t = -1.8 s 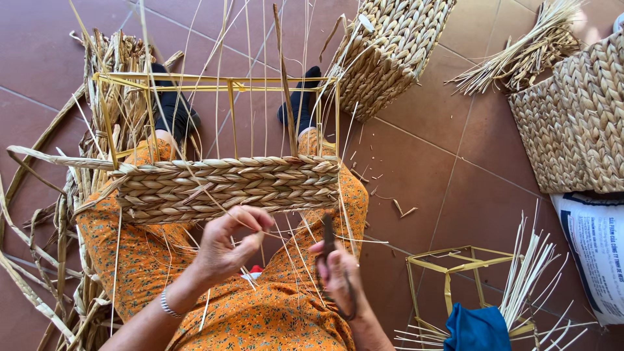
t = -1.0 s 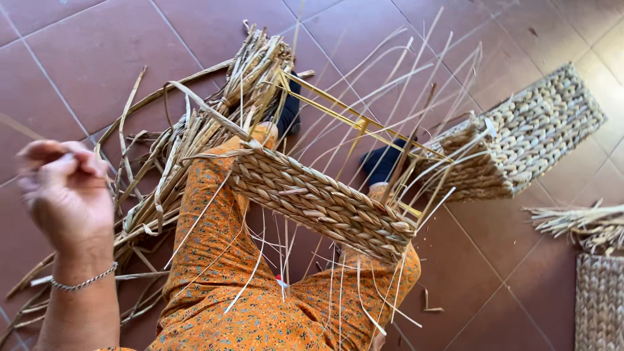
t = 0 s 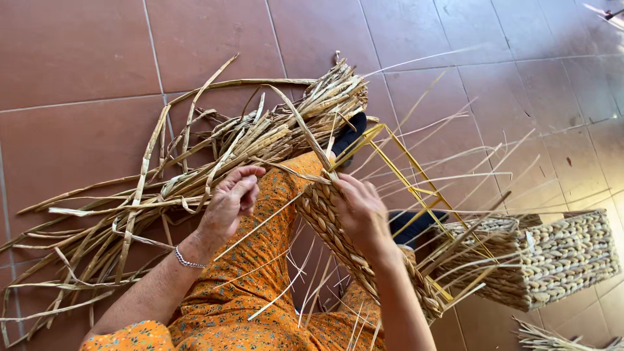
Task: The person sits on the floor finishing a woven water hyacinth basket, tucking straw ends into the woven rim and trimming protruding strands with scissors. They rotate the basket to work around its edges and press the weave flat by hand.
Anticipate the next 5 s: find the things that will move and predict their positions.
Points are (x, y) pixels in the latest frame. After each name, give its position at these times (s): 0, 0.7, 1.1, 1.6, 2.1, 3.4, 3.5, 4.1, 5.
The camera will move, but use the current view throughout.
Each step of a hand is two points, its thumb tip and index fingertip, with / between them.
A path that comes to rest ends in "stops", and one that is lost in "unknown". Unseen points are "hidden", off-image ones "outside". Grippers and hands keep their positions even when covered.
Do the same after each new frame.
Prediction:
partly woven basket on yellow wire frame: (380, 232) (372, 218) (371, 222) (385, 222) (385, 220) (383, 223) (382, 222) (384, 223) (381, 218)
long thin pale reed strand: (356, 80) (336, 64) (326, 56) (312, 90) (336, 56) (296, 58) (295, 53) (333, 54) (273, 52)
left hand: (252, 182)/(260, 177) (276, 184)/(283, 181) (280, 168)/(286, 163) (302, 180)/(308, 170) (313, 173)/(317, 167) (294, 135)/(297, 134) (293, 133)/(296, 133) (313, 138)/(316, 135) (255, 159)/(262, 152)
right hand: (338, 201)/(339, 183) (362, 132)/(369, 112) (317, 163)/(321, 157) (321, 170)/(328, 169) (324, 169)/(326, 164) (326, 168)/(331, 172) (329, 166)/(332, 173) (319, 179)/(329, 174) (333, 154)/(336, 131)

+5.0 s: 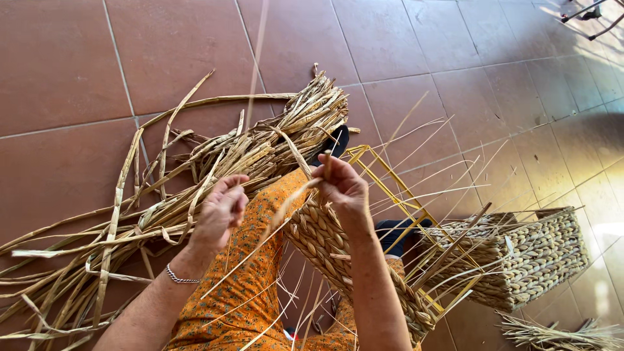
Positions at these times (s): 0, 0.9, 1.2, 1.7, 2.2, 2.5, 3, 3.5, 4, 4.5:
partly woven basket on yellow wire frame: (371, 244) (359, 244) (360, 244) (361, 245) stops
left hand: (240, 191)/(247, 183) (308, 203)/(313, 194) (308, 200)/(314, 194) (309, 205)/(326, 180) (311, 206)/(319, 196) (320, 197)/(324, 191) (320, 183)/(306, 167) (324, 203)/(314, 202) (325, 178)/(334, 192) (319, 180)/(315, 186)
right hand: (320, 184)/(322, 162) (313, 173)/(311, 170) (302, 179)/(306, 169) (330, 189)/(329, 187) (333, 190)/(332, 188) (333, 191)/(332, 188) (336, 196)/(336, 185) (337, 191)/(338, 190) (330, 188)/(336, 185) (349, 188)/(364, 186)

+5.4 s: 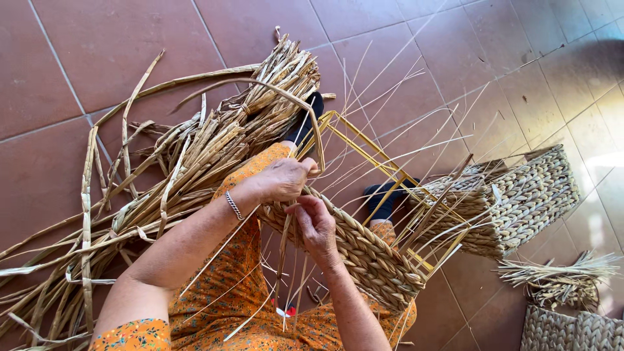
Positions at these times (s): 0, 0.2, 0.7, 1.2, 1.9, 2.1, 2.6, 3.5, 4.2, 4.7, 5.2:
left hand: (301, 178)/(312, 167) (303, 168)/(304, 162) (297, 178)/(300, 168) (300, 178)/(318, 175) (298, 173)/(297, 175) (308, 173)/(312, 160) (315, 176)/(316, 180) (311, 191)/(308, 186) (311, 188)/(315, 188) (312, 213)/(317, 204) (319, 202)/(321, 197)
right hand: (297, 208)/(297, 197) (304, 198)/(306, 188) (294, 167)/(297, 160) (299, 174)/(299, 166) (308, 183)/(320, 188) (326, 222)/(332, 225) (290, 232)/(310, 224) (330, 197)/(339, 200) (333, 233)/(341, 228) (361, 204)/(365, 205) (337, 208)/(347, 207)

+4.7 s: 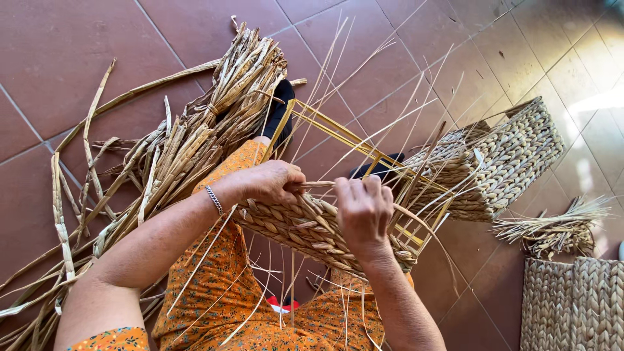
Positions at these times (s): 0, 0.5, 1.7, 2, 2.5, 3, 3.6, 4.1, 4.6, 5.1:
partly woven basket on yellow wire frame: (327, 214) (324, 216) (330, 215) (329, 215) (326, 217) (327, 220) (331, 218) (315, 220) (318, 212) (372, 89)
left hand: (293, 202)/(296, 193) (297, 191)/(299, 185) (306, 186)/(304, 183) (305, 180)/(299, 166) (306, 192)/(306, 187) (294, 209)/(298, 202) (311, 182)/(314, 160) (243, 180)/(237, 181) (226, 163)/(235, 176) (285, 26)/(283, 22)
right hand: (338, 186)/(342, 186) (316, 194)/(327, 191) (340, 188)/(326, 185) (317, 188)/(319, 176) (321, 192)/(323, 188) (314, 198)/(320, 195) (341, 218)/(344, 217) (402, 281)/(400, 277) (416, 285)/(412, 263) (456, 148)/(445, 139)

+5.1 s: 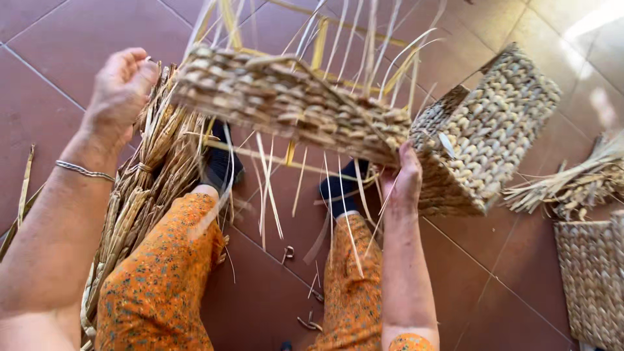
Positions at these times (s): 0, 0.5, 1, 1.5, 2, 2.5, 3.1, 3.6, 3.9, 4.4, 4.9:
partly woven basket on yellow wire frame: (293, 99) (328, 38) (329, 132) stops
rectangular woven water hyacinth basket: (478, 135) (478, 135) (478, 135) (464, 140) (472, 160) (437, 192) (377, 230) (376, 239) (380, 239) (377, 235) (377, 231)
left hand: (150, 66)/(153, 60) (222, 164)/(227, 164) (244, 186)/(248, 187) (388, 165)/(383, 162) (489, 209)/(482, 207) outside/(431, 345) (289, 288)/(291, 293) (283, 345)/(278, 304) (307, 345)/(311, 318) (277, 271)/(279, 260) (280, 284)/(284, 274)
right hand: (411, 139)/(396, 133) (407, 71)/(386, 66) (422, 133)/(438, 124) (475, 202)/(489, 201) (520, 257)/(516, 239) (468, 341)/(469, 305) (367, 347)/(399, 333) outside/(395, 348) (327, 297)/(322, 285) (305, 294)/(300, 280) (291, 337)/(300, 304)

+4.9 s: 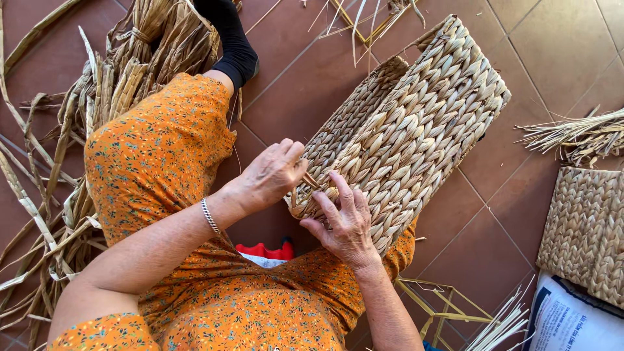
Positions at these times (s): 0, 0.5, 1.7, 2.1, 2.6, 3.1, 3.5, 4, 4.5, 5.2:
left hand: (295, 175)/(300, 166) (310, 187)/(313, 181) (309, 191)/(316, 185) (310, 191)/(314, 189) (310, 209)/(313, 190) (306, 208)/(311, 187) (309, 217)/(311, 187) (299, 188)/(303, 182) (299, 201)/(307, 194) (304, 206)/(308, 202)
right hand: (303, 221)/(316, 193) (304, 215)/(320, 197) (317, 203)/(322, 199) (317, 201)/(324, 196) (328, 215)/(332, 218) (318, 213)/(321, 221) (318, 214)/(321, 220) (318, 206)/(319, 204) (318, 223)/(307, 211) (317, 223)/(309, 212)

